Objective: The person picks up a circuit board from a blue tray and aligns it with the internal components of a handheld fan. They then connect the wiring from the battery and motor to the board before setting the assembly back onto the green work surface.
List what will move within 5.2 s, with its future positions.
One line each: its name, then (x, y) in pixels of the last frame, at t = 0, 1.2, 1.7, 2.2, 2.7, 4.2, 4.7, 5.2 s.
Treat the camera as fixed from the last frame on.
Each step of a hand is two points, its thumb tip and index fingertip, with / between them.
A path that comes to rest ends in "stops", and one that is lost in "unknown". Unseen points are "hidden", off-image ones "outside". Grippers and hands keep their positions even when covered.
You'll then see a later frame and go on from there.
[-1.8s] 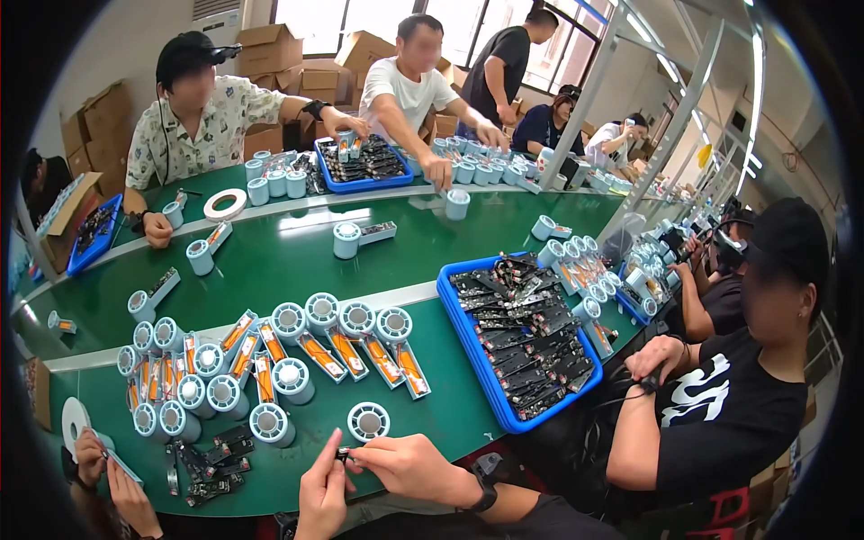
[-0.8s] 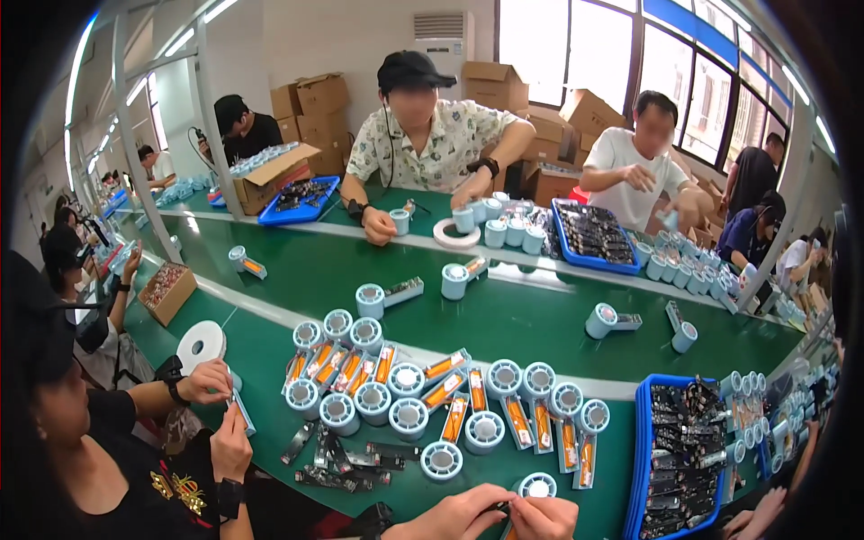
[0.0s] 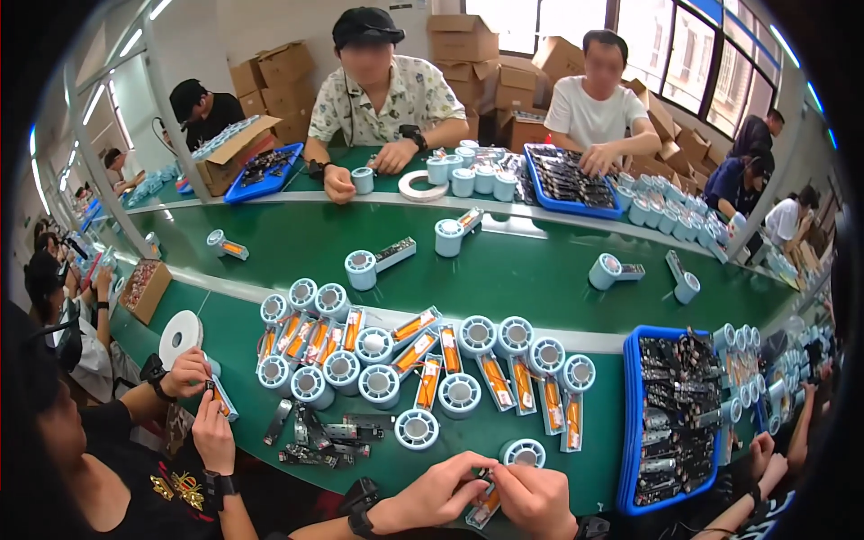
right hand: (500, 484)/(496, 470) (497, 486)/(500, 485) (498, 490)/(499, 488) (493, 485)/(495, 481) (494, 481)/(497, 479) (495, 482)/(511, 476) (521, 477)/(524, 471) (511, 475)/(511, 470)

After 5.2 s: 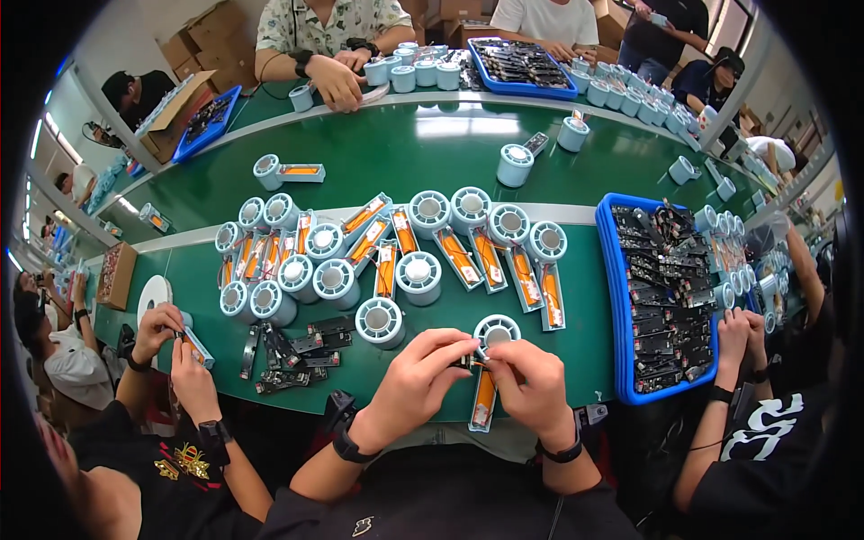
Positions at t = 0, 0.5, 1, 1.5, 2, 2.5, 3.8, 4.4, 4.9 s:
black circuit board: (468, 360) (474, 360) (485, 363) (445, 349) (448, 353) (479, 376) (474, 351) (467, 334) (464, 332)
left hand: (460, 370)/(475, 341) (468, 370)/(483, 343) (480, 372)/(490, 349) (448, 356)/(454, 326) (447, 366)/(459, 336) (468, 387)/(489, 362) (467, 387)/(480, 370) (471, 386)/(483, 372) (486, 384)/(497, 369)
right hand: (493, 359)/(492, 352) (491, 364)/(485, 354) (487, 370)/(494, 354) (497, 398)/(485, 373) (508, 383)/(499, 372) (491, 374)/(489, 364) (487, 389)/(486, 381) (490, 376)/(487, 367) (502, 377)/(497, 364)

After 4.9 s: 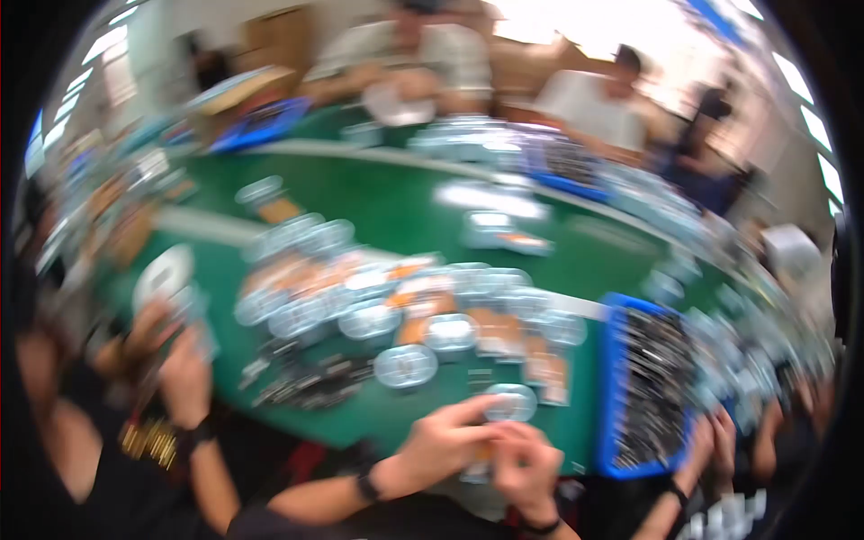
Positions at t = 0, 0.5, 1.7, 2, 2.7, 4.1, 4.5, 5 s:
light blue handheld fan body: (504, 412) (504, 412) (477, 405) (505, 444) (501, 429) (503, 431) (499, 409) (500, 413)
black circuit board: (481, 391) (469, 393) (523, 439) (525, 436) (517, 428) (518, 436) stops
left hand: (488, 441)/(502, 429) (496, 437)/(501, 424) (518, 454)/(524, 422) (511, 426)/(525, 409) (490, 422)/(497, 415) (483, 423)/(485, 416) (480, 431)/(483, 417) (472, 431)/(481, 423)
right hand: (504, 437)/(502, 425) (515, 434)/(519, 410) (528, 440)/(530, 433) (536, 436)/(539, 431) (521, 441)/(531, 430) (516, 432)/(508, 422) (506, 443)/(512, 419) (502, 451)/(514, 427)

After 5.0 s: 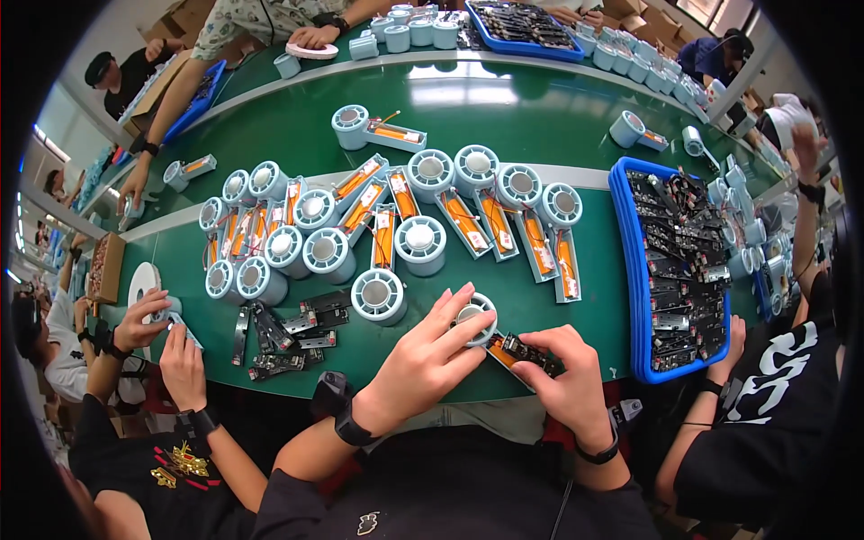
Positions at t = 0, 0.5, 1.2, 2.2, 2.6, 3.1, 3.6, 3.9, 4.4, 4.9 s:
light blue handheld fan body: (493, 337) (485, 323) (393, 34) (506, 48) stops
black circuit board: (532, 355) (500, 343) (372, 61) (503, 63) stops
light blue handheld fan body: (369, 130) (369, 130) (369, 130) (475, 129) (488, 131) (509, 129) (538, 141) (553, 149) (572, 148) (603, 161)
left hand: (472, 356)/(480, 345) (477, 355)/(483, 341) (325, 91)/(321, 90) (446, 147)/(457, 125) (458, 146)/(470, 124) (479, 146)/(492, 124) (506, 158)/(516, 140) (521, 164)/(527, 148) (544, 159)/(548, 149) (546, 168)/(562, 152)
right hand: (515, 370)/(521, 339) (520, 359)/(512, 334) (526, 354)/(508, 340) (512, 355)/(503, 350) (507, 359)/(499, 357) (509, 362)/(501, 361) (515, 360)/(515, 362) (523, 359)/(526, 366) (523, 359)/(524, 370) (523, 355)/(522, 361)

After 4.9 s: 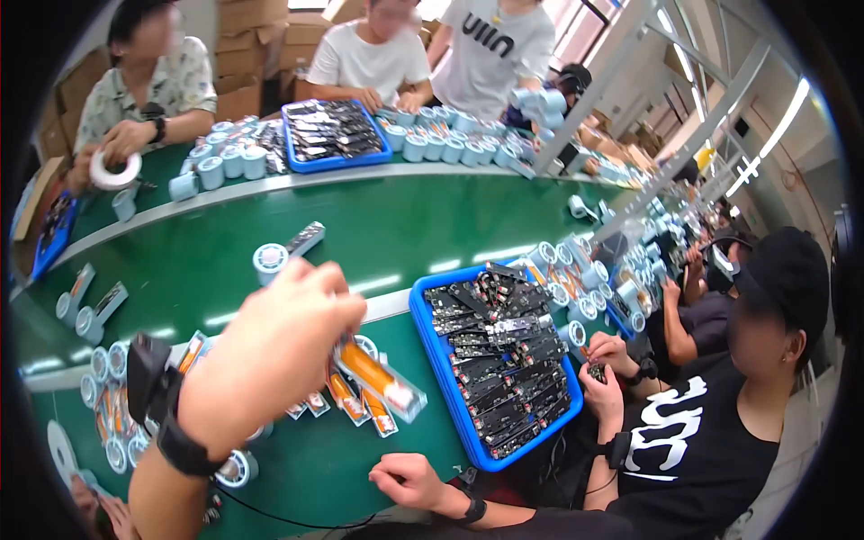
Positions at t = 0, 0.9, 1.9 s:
light blue handheld fan body: (358, 362) (326, 458) (326, 469)
left hand: (328, 349)/(338, 333) (324, 489)/(339, 471) (314, 487)/(303, 465)
right hand: (373, 475)/(375, 478) (472, 389)/(475, 372) (546, 315)/(552, 297)

